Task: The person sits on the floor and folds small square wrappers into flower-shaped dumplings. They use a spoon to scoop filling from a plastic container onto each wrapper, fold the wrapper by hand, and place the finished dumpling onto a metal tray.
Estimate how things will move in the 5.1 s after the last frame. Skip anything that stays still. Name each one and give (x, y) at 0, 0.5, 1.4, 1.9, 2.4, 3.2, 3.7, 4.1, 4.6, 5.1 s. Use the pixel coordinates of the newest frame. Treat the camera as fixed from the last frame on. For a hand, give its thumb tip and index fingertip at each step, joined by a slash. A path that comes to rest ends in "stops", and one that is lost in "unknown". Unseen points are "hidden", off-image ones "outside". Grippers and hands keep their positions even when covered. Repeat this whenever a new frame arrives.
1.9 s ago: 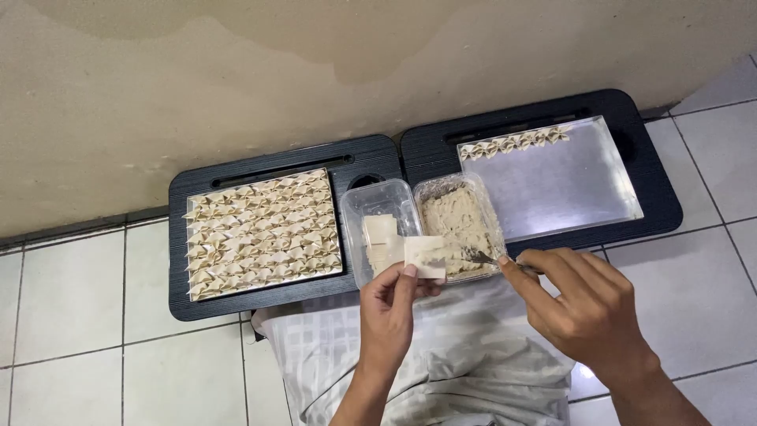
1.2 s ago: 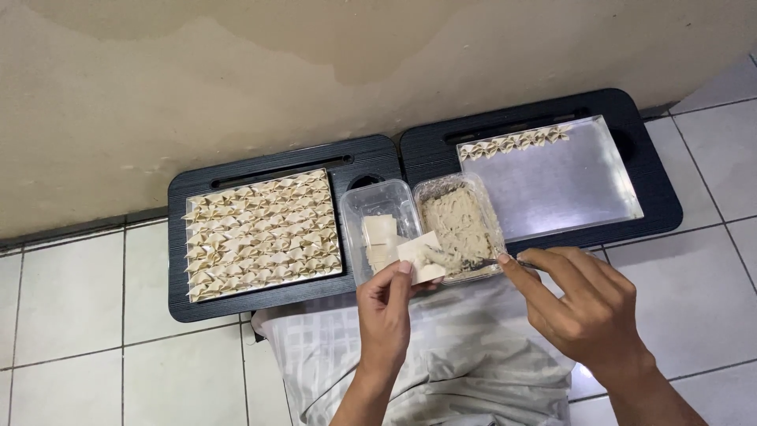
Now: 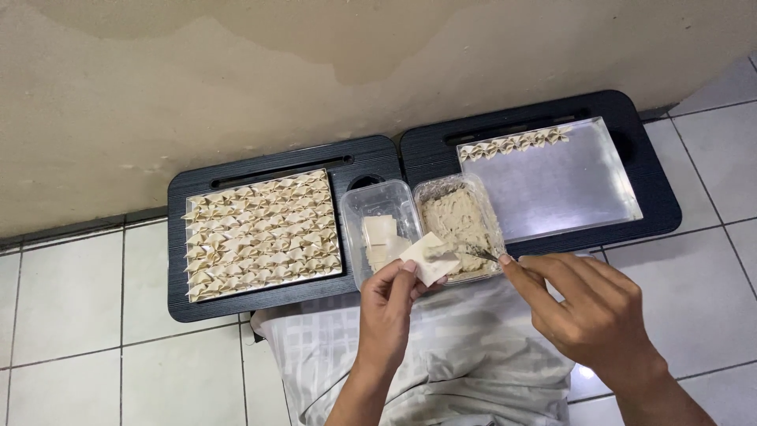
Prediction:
metal fork: (502, 260) (507, 256) (496, 256) (510, 257) (504, 265) (509, 271) (508, 244) (503, 250) (538, 260) (538, 260)
square dumpling wrapper: (429, 259) (421, 258) (424, 260) (423, 265) (426, 263) (410, 256) (414, 258) (419, 262) (435, 266) (432, 271)
left hand: (410, 267)/(421, 292) (405, 265)/(430, 268) (414, 272)/(432, 273) (407, 268)/(435, 274) (410, 272)/(433, 277) (393, 269)/(415, 270) (396, 263)/(418, 255) (401, 262)/(420, 253) (416, 266)/(434, 270) (421, 273)/(443, 267)
right hand: (543, 277)/(510, 264) (547, 278)/(511, 262) (549, 267)/(524, 268) (546, 275)/(516, 261) (545, 267)/(520, 266) (547, 264)/(532, 268) (529, 250)/(513, 238) (501, 255)/(492, 228) (457, 275)/(449, 272) (452, 283)/(448, 277)

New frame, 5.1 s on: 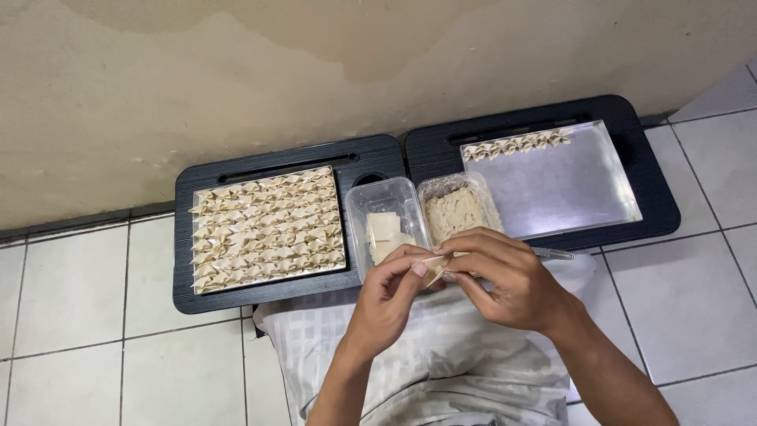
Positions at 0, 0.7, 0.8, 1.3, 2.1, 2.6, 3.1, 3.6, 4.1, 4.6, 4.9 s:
left hand: (424, 267)/(446, 262) (441, 271)/(445, 262) (442, 271)/(448, 261) (443, 268)/(449, 262) (454, 269)/(458, 263) (451, 271)/(454, 263) (444, 268)/(449, 264) (448, 269)/(451, 261) (455, 269)/(460, 261) (449, 272)/(453, 261) (448, 270)/(453, 262)
right hand: (455, 278)/(451, 272) (455, 267)/(456, 263) (455, 266)/(458, 261) (456, 263)/(461, 247) (458, 262)/(461, 251) stops

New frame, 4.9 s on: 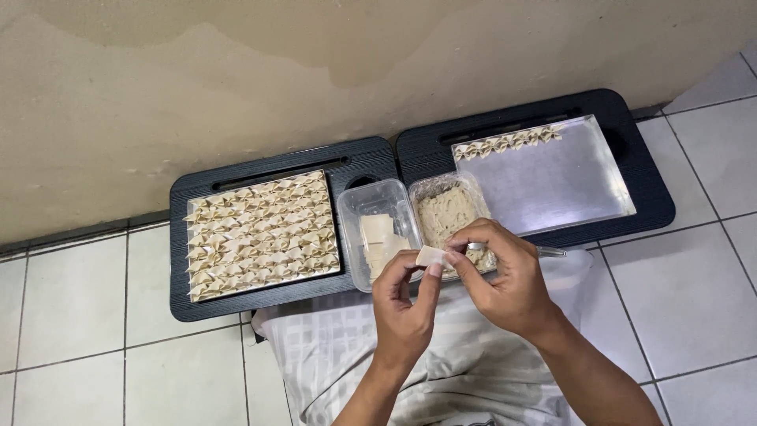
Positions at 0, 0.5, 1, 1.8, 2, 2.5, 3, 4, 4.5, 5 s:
square dumpling wrapper: (433, 257) (439, 258) (445, 269) (445, 276) (451, 279) (446, 285) (444, 291) (426, 268) (421, 265) (416, 268)
left hand: (439, 270)/(443, 262) (433, 276)/(424, 261) (435, 288)/(442, 275) (433, 289)/(444, 278) (436, 297)/(450, 284) (430, 295)/(438, 289) (430, 297)/(434, 296) (425, 280)/(419, 278) (424, 278)/(413, 274) (424, 279)/(416, 272)
right hand: (452, 259)/(453, 247) (457, 262)/(457, 246) (457, 263)/(457, 247) (457, 272)/(456, 260) (458, 273)/(452, 258) (454, 284)/(448, 266) (449, 296)/(436, 278) (440, 279)/(451, 253) (440, 281)/(449, 272) (437, 285)/(432, 280)

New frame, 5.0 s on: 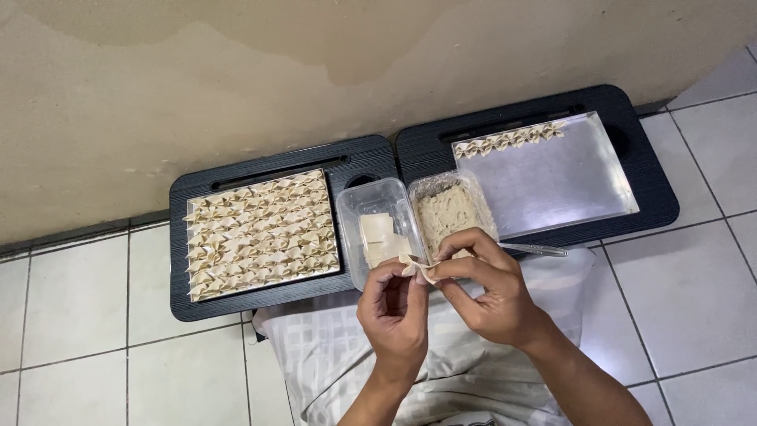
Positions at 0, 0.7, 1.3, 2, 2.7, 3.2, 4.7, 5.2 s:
square dumpling wrapper: (416, 267) (421, 274) (421, 279) (423, 276) (422, 283) (427, 288) (436, 291) (437, 294)
left hand: (425, 278)/(416, 272) (424, 286)/(415, 278) (426, 293)/(414, 284) (422, 289)/(413, 283) (423, 295)/(417, 288) (430, 296)/(425, 289) (431, 299)/(429, 290) (432, 301)/(430, 293)
right hand: (438, 284)/(432, 279) (458, 291)/(441, 277) (454, 288)/(440, 277) (463, 298)/(448, 284) (442, 293)/(440, 296) (441, 294)/(452, 285) (447, 298)/(463, 265) (446, 295)/(461, 269)

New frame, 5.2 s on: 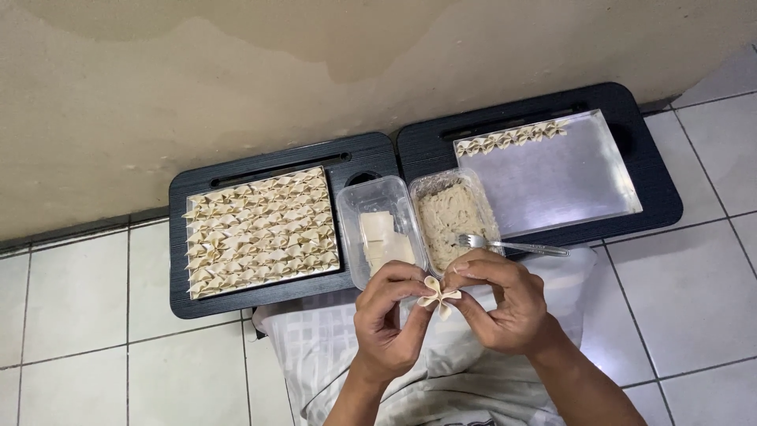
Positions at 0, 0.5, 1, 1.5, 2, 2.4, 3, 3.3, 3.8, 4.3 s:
square dumpling wrapper: (439, 296) (439, 296) (438, 278) (501, 228) (575, 131) (571, 121) stops
left hand: (433, 302)/(432, 294) (433, 303)/(433, 295) (433, 286)/(436, 272) (434, 274)/(441, 264) (447, 267)/(453, 264) (451, 260)/(458, 257) (455, 262)/(461, 261) (458, 260)/(463, 260) (444, 260)/(450, 260) (421, 263)/(429, 258)
right hand: (448, 296)/(463, 270) (448, 301)/(459, 274) (450, 271)/(444, 268) (508, 226)/(506, 216) (582, 131)/(583, 128) (574, 126)/(572, 124) (583, 124)/(581, 122) (578, 124)/(578, 122) (629, 146)/(627, 145) (581, 213)/(579, 202)

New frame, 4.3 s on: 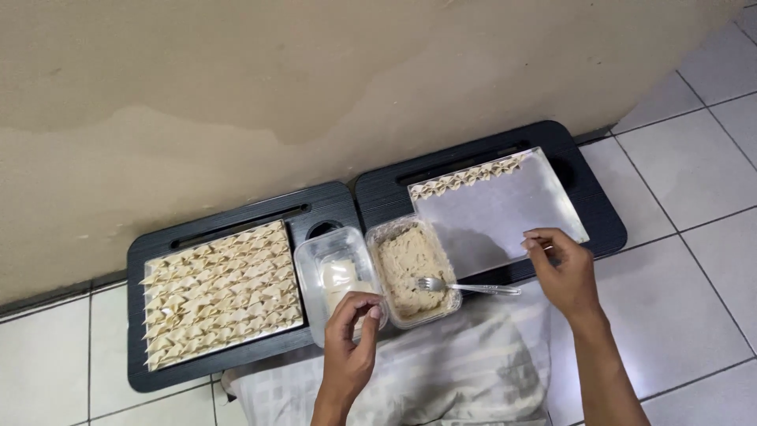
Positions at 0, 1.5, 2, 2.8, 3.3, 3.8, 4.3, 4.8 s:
clear plastic container lid: (338, 283) (336, 279) (331, 278) (320, 262) stops
left hand: (378, 312)/(386, 305) (367, 330)/(356, 307) (350, 319)/(343, 296) (340, 286)/(329, 263) (334, 286)/(321, 262) (336, 282)/(321, 257) stops
right hand: (531, 247)/(528, 237) (386, 324)/(381, 321) (385, 304)/(394, 276) (351, 311)/(367, 307) (359, 289)/(368, 285) (395, 277)/(398, 274) (401, 277)/(400, 273) (369, 282)/(364, 276)

